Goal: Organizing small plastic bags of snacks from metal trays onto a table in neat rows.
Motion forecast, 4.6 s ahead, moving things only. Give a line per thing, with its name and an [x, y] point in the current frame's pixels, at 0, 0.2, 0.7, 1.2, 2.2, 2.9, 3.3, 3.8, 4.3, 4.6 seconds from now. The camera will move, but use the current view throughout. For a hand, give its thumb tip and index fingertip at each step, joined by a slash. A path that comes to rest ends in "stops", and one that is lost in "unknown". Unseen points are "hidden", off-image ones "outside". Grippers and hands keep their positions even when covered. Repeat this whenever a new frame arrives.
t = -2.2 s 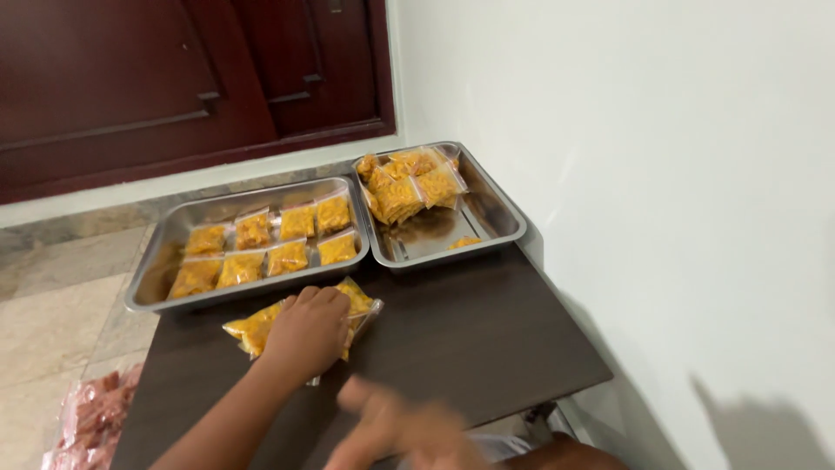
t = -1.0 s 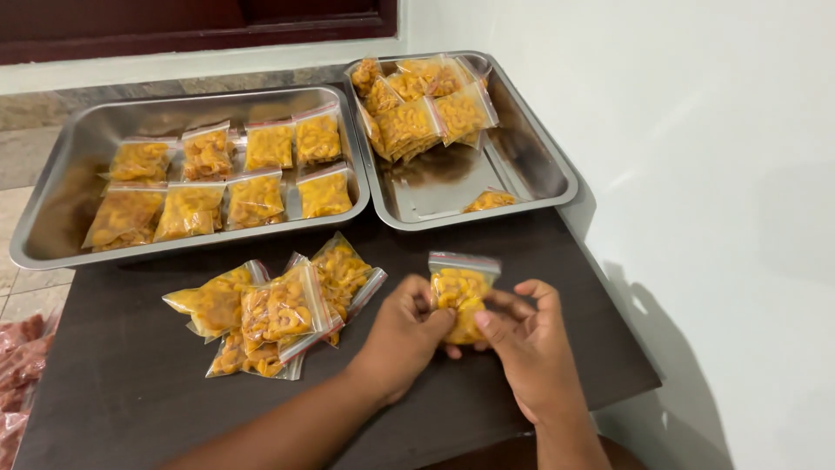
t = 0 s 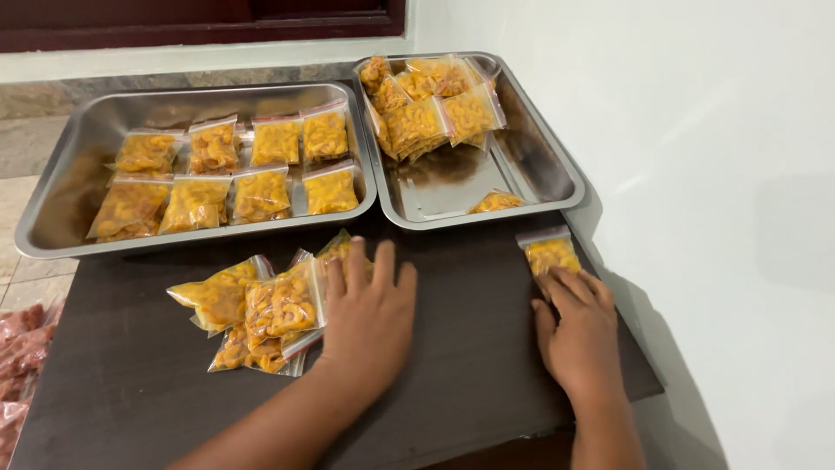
small zip bag of yellow snacks: [338, 251] [335, 249] [452, 323] [456, 316] [489, 288] [500, 278] stops
small zip bag of orange-yellow snacks: [283, 304] [283, 304] [283, 304] [283, 304] [283, 304] [395, 303] [475, 314] [476, 336] [503, 367] [503, 366]
left hand: [397, 295]/[403, 271] [366, 279]/[368, 267] [430, 308]/[415, 321] [457, 317]/[450, 291] [386, 263]/[356, 253] [354, 295]/[385, 255] [464, 335]/[468, 310] [468, 353]/[475, 316] [444, 308]/[422, 330] [460, 328]/[433, 351]
right hand: [541, 302]/[540, 276] [523, 312]/[522, 278] [462, 350]/[469, 303] [477, 336]/[501, 288] [494, 313]/[490, 300] [488, 331]/[478, 305] [455, 350]/[461, 341] [477, 362]/[491, 317] [517, 377]/[521, 351] [508, 397]/[517, 382]

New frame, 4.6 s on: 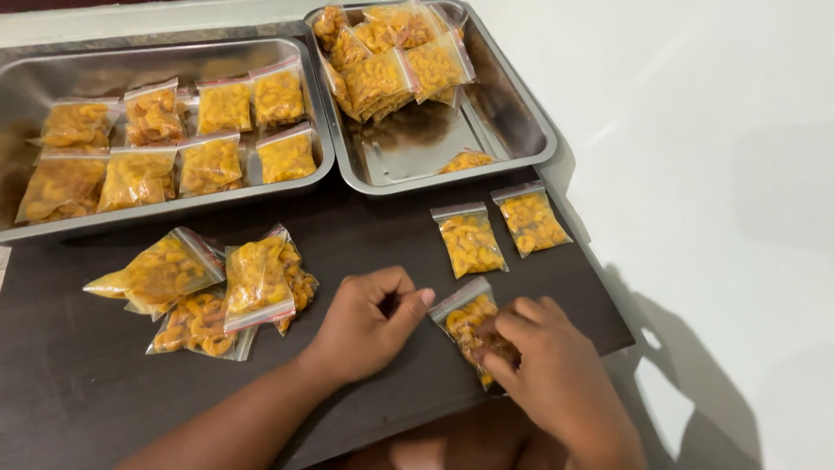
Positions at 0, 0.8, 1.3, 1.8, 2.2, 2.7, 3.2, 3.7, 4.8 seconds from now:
small zip bag of orange-yellow snacks: [472, 329] [571, 307] stops
small zip bag of yellow snacks: [257, 283] [345, 314] [382, 327] [407, 270] [442, 315] [453, 304] [495, 310] [508, 319] [508, 319]
small zip bag of orange-yellow snacks: [299, 278] [299, 278] [299, 278] [299, 278] [299, 278] [291, 303] [302, 306] [415, 308] [404, 271]
left hand: [427, 294]/[400, 319] [276, 305]/[273, 260] [382, 289]/[400, 263] [415, 287]/[410, 262] [426, 302]/[425, 290] [309, 286]/[285, 261] [308, 294]/[309, 279] [384, 304]/[419, 261] [340, 242]/[325, 238]
right hand: [480, 359]/[489, 343] [495, 320]/[498, 317] [425, 331]/[438, 267] [451, 314]/[486, 251] [456, 349]/[471, 318] [443, 348]/[452, 327] [467, 334]/[474, 314] [415, 328]/[423, 304] [392, 345]/[408, 300]

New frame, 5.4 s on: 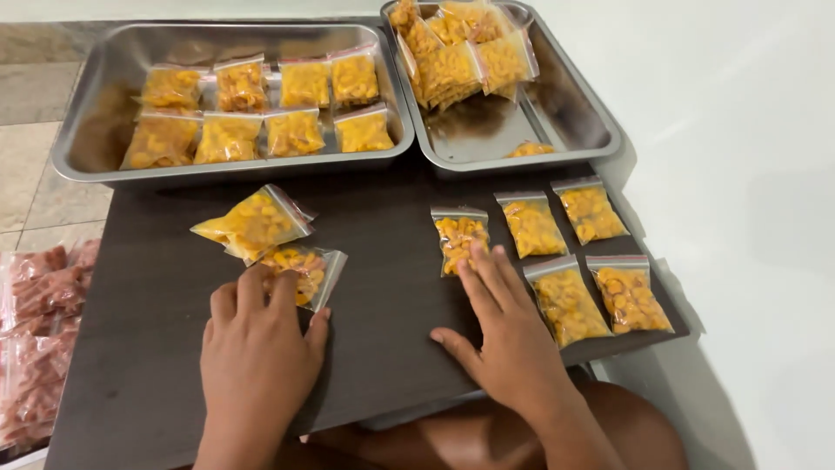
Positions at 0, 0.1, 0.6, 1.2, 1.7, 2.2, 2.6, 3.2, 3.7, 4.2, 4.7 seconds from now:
small zip bag of orange-yellow snacks: [300, 275] [300, 277] [347, 297] [439, 322] [457, 320] [471, 303] [480, 296] stops
small zip bag of bright yellow snacks: [253, 223] [253, 223] [253, 223] [253, 223] [253, 223] [253, 247] [201, 272] [417, 341] [440, 311] [415, 327] [404, 306]
left hand: [322, 319]/[291, 282] [326, 321]/[291, 290] [347, 343]/[348, 295] [433, 344]/[437, 312] [385, 309]/[334, 243] [270, 304]/[242, 252] [198, 295]/[174, 291] [408, 351]/[407, 309] [439, 362]/[417, 301] [422, 349]/[433, 336] [275, 319]/[249, 274]
right hand: [436, 333]/[462, 259] [433, 330]/[450, 271] [438, 332]/[441, 292] [447, 343]/[450, 337] [466, 327]/[487, 326] [457, 339]/[462, 333] [440, 361]/[443, 340] [446, 373]/[465, 309] [457, 354]/[485, 348] [457, 357]/[474, 322] [398, 405]/[401, 349]

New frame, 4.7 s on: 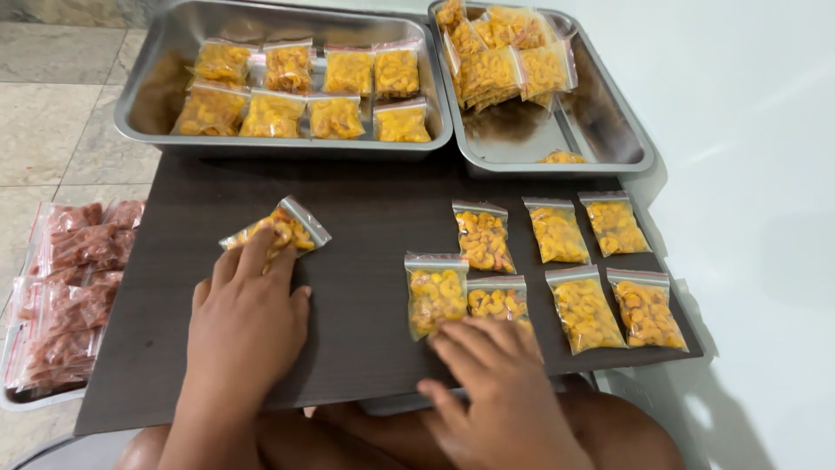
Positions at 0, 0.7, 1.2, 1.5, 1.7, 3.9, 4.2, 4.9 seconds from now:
small zip bag of bright yellow snacks: [436, 295] [413, 235] stops
small zip bag of yellow and reddish snacks: [278, 235] [336, 274] [476, 319] [473, 334] [481, 352] [415, 371] [415, 371] [400, 282]
left hand: [307, 294]/[287, 248] [345, 296]/[333, 261] [471, 349]/[479, 314] [459, 336]/[464, 323] [471, 357]/[477, 325] outside outside [402, 299]/[379, 301]
right hand: [421, 389]/[427, 337] [420, 325]/[411, 301] [468, 348]/[479, 300] [482, 366]/[484, 317] [492, 348]/[482, 323] [382, 468]/[389, 422] outside/[381, 429] [486, 388]/[491, 421]

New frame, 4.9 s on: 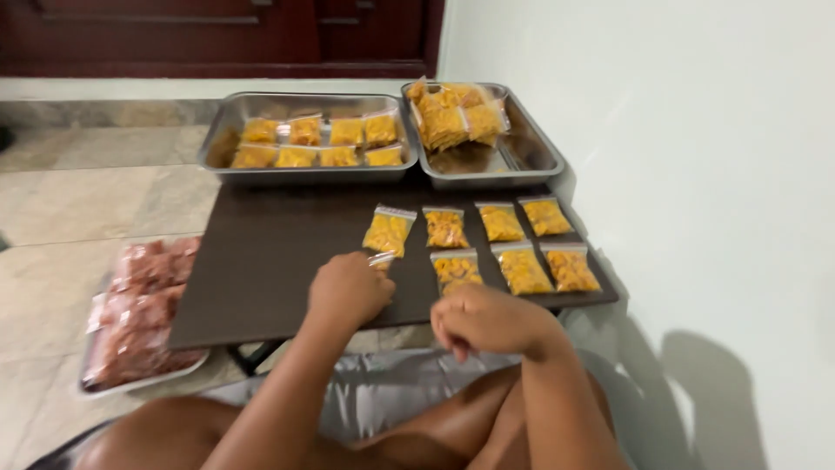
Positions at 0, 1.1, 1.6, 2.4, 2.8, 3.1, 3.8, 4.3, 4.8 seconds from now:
small zip bag of orange-yellow snacks: [457, 272] [457, 272] [457, 272] [457, 272] [446, 289] [417, 285] [408, 295] [404, 279] [371, 296]
small zip bag of bright yellow snacks: [389, 231] [391, 229] [385, 282] [357, 275] [326, 231] stops
small zip bag of yellow and reddish snacks: [378, 264] [290, 243] [253, 230] stops
left hand: [381, 278]/[365, 285] [311, 305]/[306, 282] [330, 307]/[326, 308] [389, 344]/[374, 305] [342, 288]/[341, 248] [405, 292]/[398, 270] [409, 297]/[407, 309] [395, 276]/[410, 288] [359, 306]/[361, 309]
right hand: [441, 327]/[446, 353] [363, 288]/[371, 249] [404, 308]/[390, 293] [473, 288]/[481, 273] [450, 321]/[454, 289] [436, 301]/[434, 293] [429, 287]/[427, 292] [411, 295]/[403, 299] [452, 276]/[446, 276]

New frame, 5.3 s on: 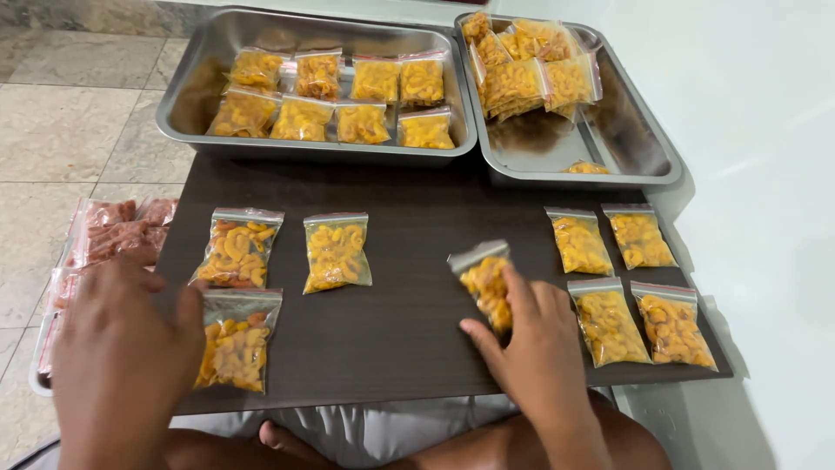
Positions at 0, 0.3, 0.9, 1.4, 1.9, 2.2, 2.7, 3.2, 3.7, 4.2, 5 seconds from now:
small zip bag of yellow snacks: [608, 321] [608, 321] [608, 321] [608, 321] [608, 321] [608, 321] [526, 316] [461, 389] [467, 355] [486, 416] [422, 315]
small zip bag of orange-yellow snacks: [487, 283] [444, 329] [447, 381] [431, 347] [428, 374] [372, 357] [338, 318] [345, 328] stops
left hand: [192, 289]/[155, 286] [391, 333]/[368, 261] [428, 359]/[426, 370] [422, 343]/[431, 365] [411, 339]/[407, 349] [349, 319]/[342, 331] [431, 354]/[413, 350] [441, 360]/[442, 357] [448, 373]/[431, 392] [450, 378]/[453, 338] [430, 346]/[410, 287]
right hand: [464, 323]/[507, 267] [470, 347]/[469, 333] [455, 348]/[449, 353] [443, 375]/[427, 328] [446, 342]/[444, 342] [515, 323]/[507, 319] [517, 336]/[517, 310] [460, 378]/[455, 363] [510, 324]/[522, 336] [482, 367]/[478, 366] [442, 395]/[447, 344]

